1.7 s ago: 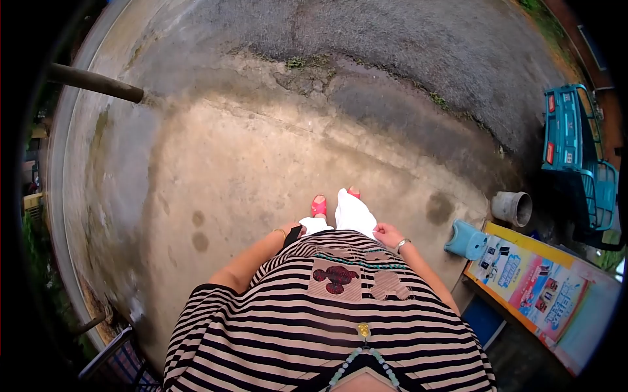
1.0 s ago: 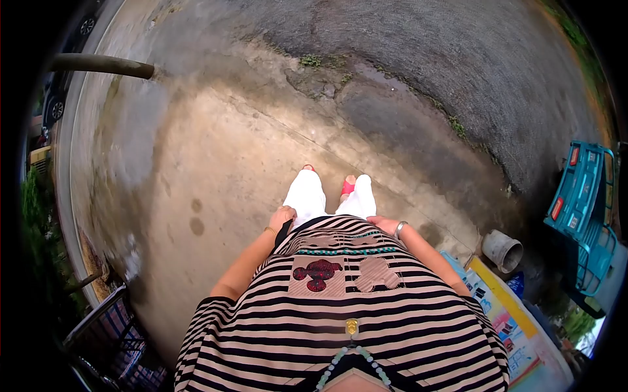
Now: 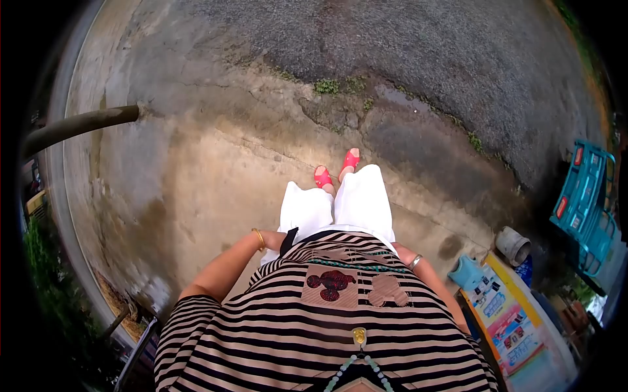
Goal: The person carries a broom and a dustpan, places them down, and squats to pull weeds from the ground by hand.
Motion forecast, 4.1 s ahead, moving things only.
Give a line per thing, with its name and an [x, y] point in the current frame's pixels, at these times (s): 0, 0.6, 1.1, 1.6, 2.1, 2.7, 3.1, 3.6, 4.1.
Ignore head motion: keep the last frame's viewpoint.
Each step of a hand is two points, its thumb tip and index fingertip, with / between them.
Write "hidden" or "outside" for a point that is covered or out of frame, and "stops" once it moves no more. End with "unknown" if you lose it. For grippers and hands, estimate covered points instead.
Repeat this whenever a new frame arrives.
left hand: [289, 256]/[288, 250] [271, 198]/[271, 203] [221, 155]/[224, 163] [295, 93]/[295, 95] [327, 86]/[328, 86] [328, 77]/[329, 76] stops
right hand: [380, 249]/[376, 247] [367, 190]/[362, 193] [315, 167]/[311, 173] [347, 123]/[346, 124] [339, 127]/[338, 126] [333, 128]/[336, 125] stops

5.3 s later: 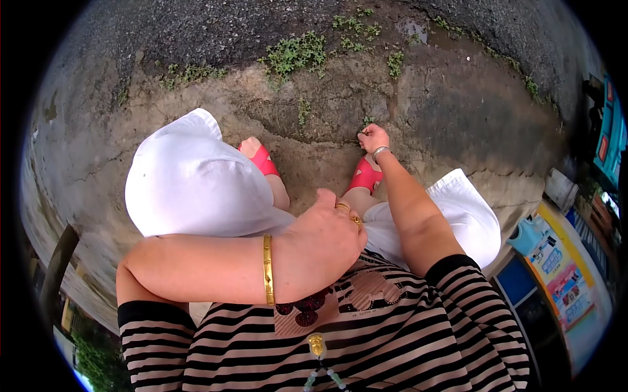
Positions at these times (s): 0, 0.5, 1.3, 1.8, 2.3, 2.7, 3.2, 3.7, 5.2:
left hand: [338, 245]/[349, 225] [339, 242]/[349, 221] [338, 227]/[345, 205] [338, 228]/[346, 205] [336, 226]/[345, 205] [333, 226]/[344, 203] [328, 225]/[339, 200] [333, 229]/[346, 203] [334, 231]/[344, 204]
right hand: [358, 134]/[362, 134] [345, 139]/[352, 138] [346, 139]/[352, 139] [345, 138]/[352, 140] [343, 136]/[351, 140] [342, 136]/[348, 142] [346, 134]/[352, 141] [363, 129]/[366, 134] [368, 125]/[371, 119]

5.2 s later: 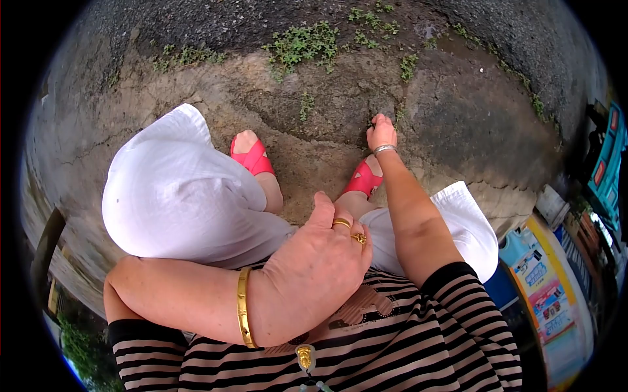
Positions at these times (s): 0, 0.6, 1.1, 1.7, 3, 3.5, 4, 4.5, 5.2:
right hand: [373, 127]/[376, 121] [371, 125]/[377, 123] [370, 125]/[376, 125] [372, 127]/[375, 128] [371, 125]/[377, 125] [369, 124]/[376, 126] [368, 124]/[375, 128] [373, 120]/[376, 129] [371, 112]/[368, 119]

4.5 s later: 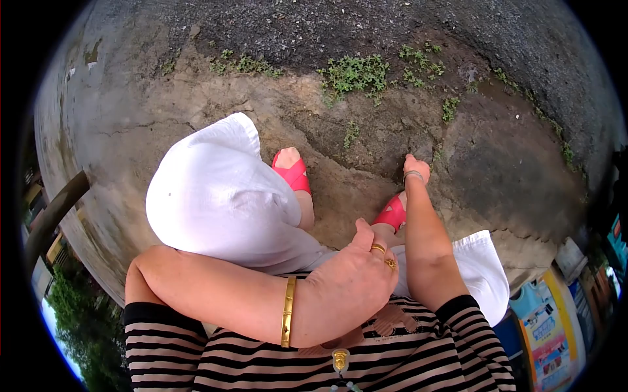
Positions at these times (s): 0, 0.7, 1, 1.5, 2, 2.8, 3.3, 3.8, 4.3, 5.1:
left hand: [367, 281]/[384, 255] [363, 286]/[385, 254] [364, 285]/[382, 259] [355, 287]/[375, 259] [353, 287]/[374, 260] [362, 293]/[381, 265] [365, 297]/[382, 269] [364, 301]/[381, 273] [364, 301]/[379, 272] [359, 297]/[375, 267]
right hand: [411, 157]/[412, 166] [410, 149]/[406, 155] [360, 139]/[364, 137] [353, 135]/[357, 128] [354, 131]/[355, 129] [351, 131]/[354, 127] [348, 131]/[351, 130] [351, 131]/[353, 129] [353, 133]/[355, 131] [356, 130]/[363, 124]

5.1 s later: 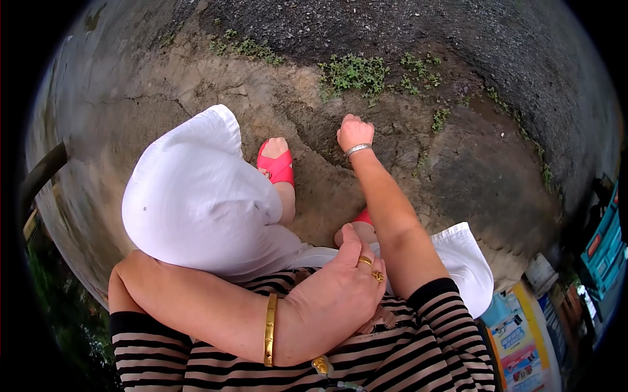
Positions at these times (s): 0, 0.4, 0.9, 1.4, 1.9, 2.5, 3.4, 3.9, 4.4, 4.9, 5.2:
left hand: [357, 291]/[373, 261] [355, 295]/[374, 266] [352, 294]/[371, 266] [351, 294]/[371, 264] [351, 297]/[371, 268] [354, 295]/[373, 268] [347, 302]/[357, 267] [341, 299]/[348, 256] [344, 298]/[351, 260] [339, 307]/[346, 261] [339, 298]/[347, 254]
right hand: [348, 128]/[355, 123] [364, 125]/[369, 118] [346, 130]/[347, 125] [342, 135]/[346, 129] [345, 134]/[347, 128] [341, 133]/[346, 130] [323, 84]/[323, 83] [339, 77]/[343, 68] [342, 74]/[347, 70] [344, 76]/[353, 72] [343, 75]/[348, 68]

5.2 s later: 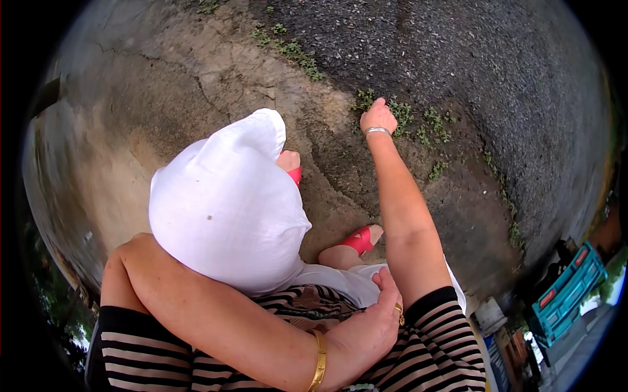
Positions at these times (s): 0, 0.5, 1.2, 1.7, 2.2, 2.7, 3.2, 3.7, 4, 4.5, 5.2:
left hand: [380, 327]/[387, 294] [383, 325]/[389, 292] [383, 319]/[389, 291] [392, 326]/[393, 295] [381, 321]/[385, 295] [383, 328]/[389, 301] [382, 327]/[384, 301] [390, 330]/[392, 298] stops
right hand: [373, 112]/[379, 107] [363, 108]/[374, 98] [359, 104]/[367, 96] [370, 108]/[370, 96] [360, 111]/[363, 102] [368, 108]/[374, 101] [369, 108]/[371, 106] [371, 107]/[375, 108] [370, 107]/[375, 106] [366, 106]/[372, 104] [365, 105]/[372, 109]

